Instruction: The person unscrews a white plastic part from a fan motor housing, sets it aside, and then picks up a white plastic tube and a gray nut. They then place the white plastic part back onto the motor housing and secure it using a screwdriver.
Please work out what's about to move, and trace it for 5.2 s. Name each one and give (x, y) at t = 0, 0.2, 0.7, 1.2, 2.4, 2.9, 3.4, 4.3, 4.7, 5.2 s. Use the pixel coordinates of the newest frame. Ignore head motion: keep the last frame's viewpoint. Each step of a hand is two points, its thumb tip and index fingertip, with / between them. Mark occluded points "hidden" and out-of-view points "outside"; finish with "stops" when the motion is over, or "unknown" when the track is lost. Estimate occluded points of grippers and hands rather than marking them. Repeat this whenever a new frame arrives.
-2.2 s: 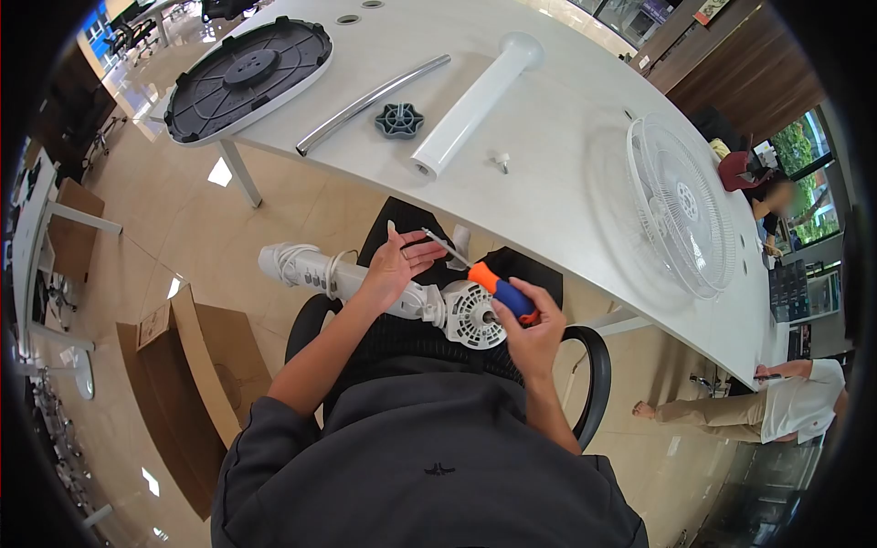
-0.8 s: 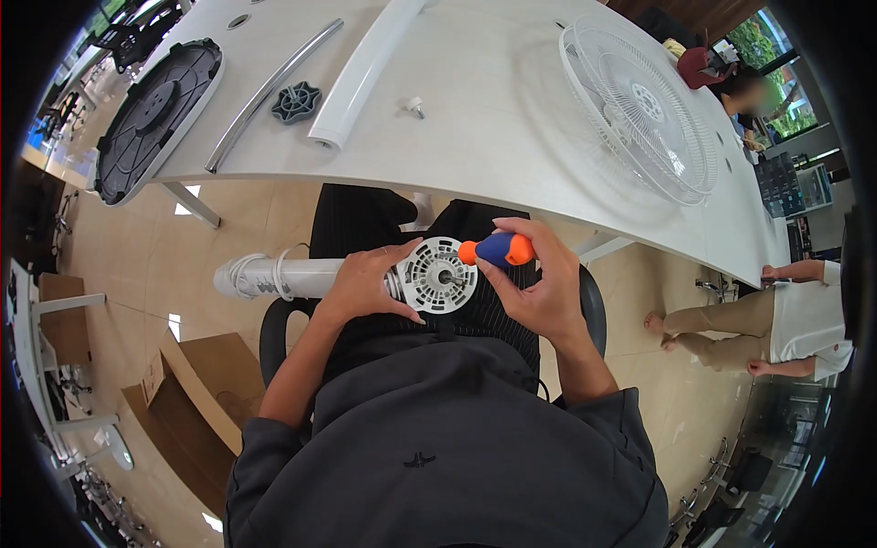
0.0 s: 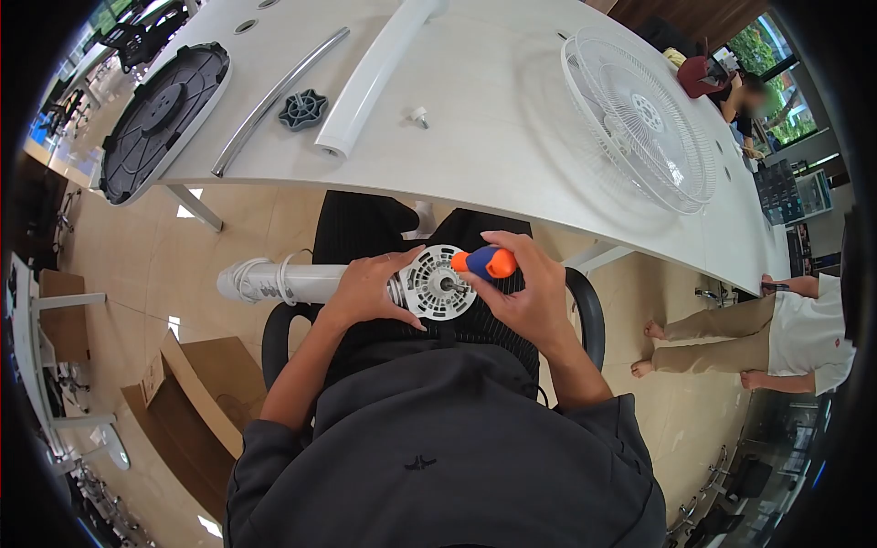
right hand: (470, 273)/(487, 236) (466, 256)/(485, 224) (464, 259)/(477, 224) (467, 249)/(489, 218) (465, 249)/(477, 217) (449, 260)/(472, 226) (461, 263)/(477, 231) (467, 246)/(478, 218) (470, 240)/(489, 209) (461, 255)/(481, 221)

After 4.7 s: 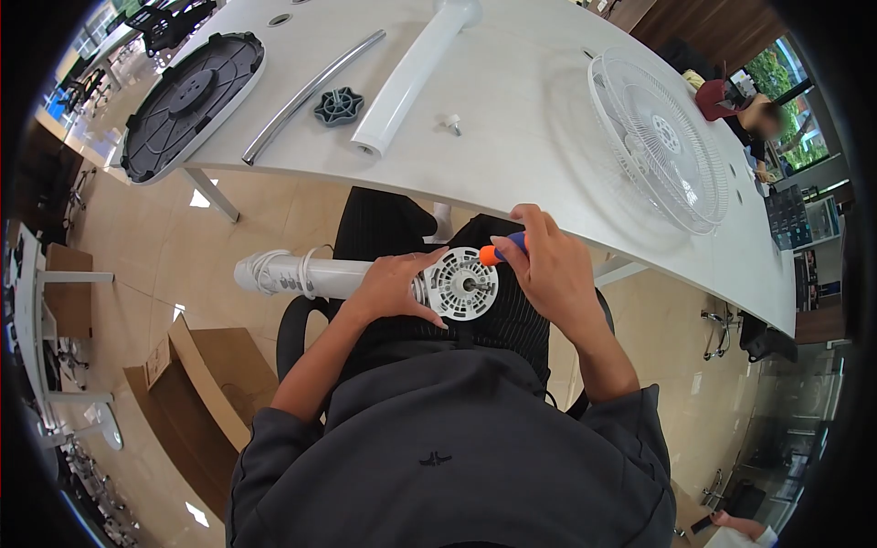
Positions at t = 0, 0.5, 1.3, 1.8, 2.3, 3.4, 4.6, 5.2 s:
orange and blue screwdriver: (491, 255) (489, 261) (488, 259) (486, 262) (484, 260) (532, 277) stops
right hand: (499, 245)/(520, 217) (492, 258)/(513, 227) (493, 258)/(512, 229) (489, 267)/(509, 231) (486, 271)/(499, 238) (544, 283)/(559, 260) (527, 272)/(544, 249) (529, 269)/(550, 245)

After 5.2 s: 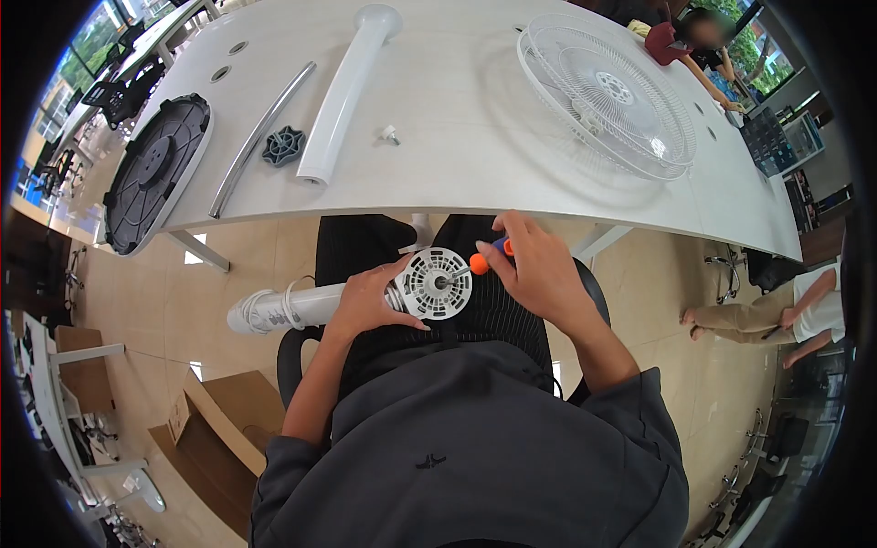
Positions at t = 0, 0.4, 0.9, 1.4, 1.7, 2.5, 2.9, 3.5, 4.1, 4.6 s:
orange and blue screwdriver: (481, 262) (481, 263) (479, 263) (480, 264) (480, 264) (475, 264) (475, 263) (498, 277) (476, 288) (472, 293)
right hand: (483, 256)/(499, 228) (481, 260)/(499, 229) (484, 262)/(495, 230) (493, 265)/(504, 234) (491, 260)/(503, 234) (474, 271)/(489, 239) (478, 272)/(492, 241) (520, 276)/(531, 248) (493, 297)/(499, 269) (492, 302)/(497, 280)

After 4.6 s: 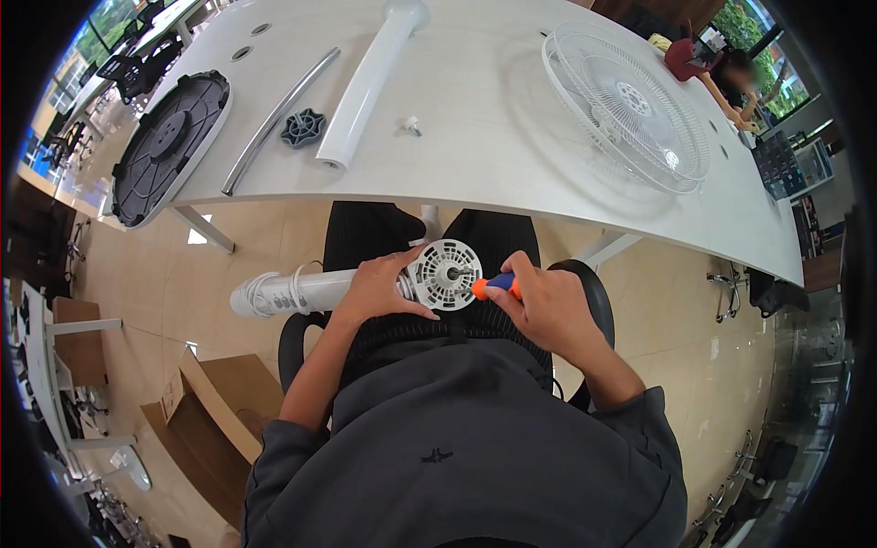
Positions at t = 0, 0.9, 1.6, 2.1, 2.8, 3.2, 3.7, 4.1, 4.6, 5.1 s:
orange and blue screwdriver: (485, 288) (483, 285) (489, 288) (484, 292) (485, 288) (475, 287) (468, 281) (461, 285) (462, 279) (449, 275)
right hand: (505, 298)/(511, 277) (490, 303)/(503, 273) (497, 293)/(516, 260) (487, 292)/(504, 267) (496, 302)/(506, 278) (498, 302)/(503, 273) (489, 298)/(490, 270) (484, 305)/(480, 282) (479, 296)/(482, 266) (446, 281)/(455, 250)

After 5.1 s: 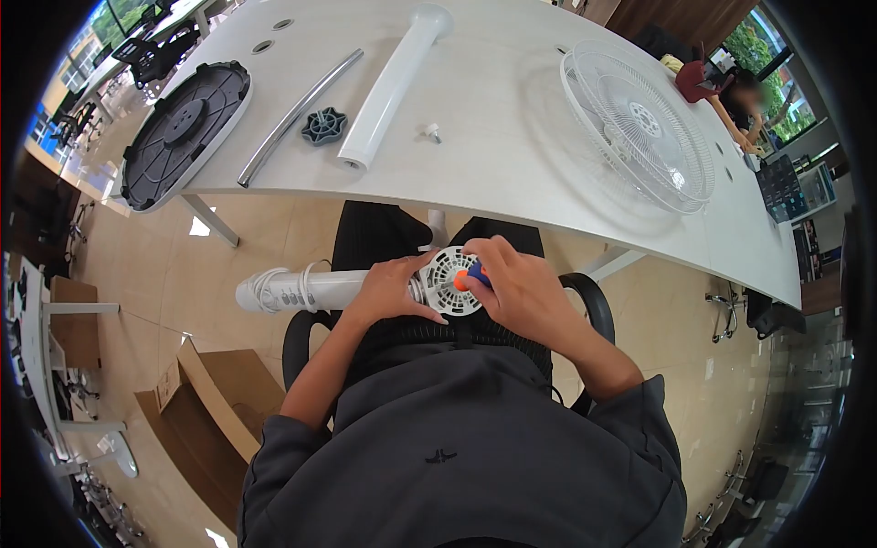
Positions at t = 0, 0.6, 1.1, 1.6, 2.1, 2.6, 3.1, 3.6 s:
orange and blue screwdriver: (466, 279) (471, 280) (480, 267) (465, 283) (464, 289) (457, 289) (478, 292) (582, 239)
left hand: (442, 324)/(437, 249) (439, 325)/(436, 252) (443, 326)/(437, 251) (442, 328)/(436, 252) (442, 327)/(436, 251) (437, 329)/(433, 252) (435, 326)/(431, 250) (396, 311)/(387, 271)
right hand: (462, 286)/(473, 256) (465, 286)/(476, 253) (464, 274)/(483, 249) (460, 293)/(481, 265) (462, 298)/(474, 272) (468, 299)/(475, 273) (496, 305)/(506, 280) (614, 239)/(626, 223)

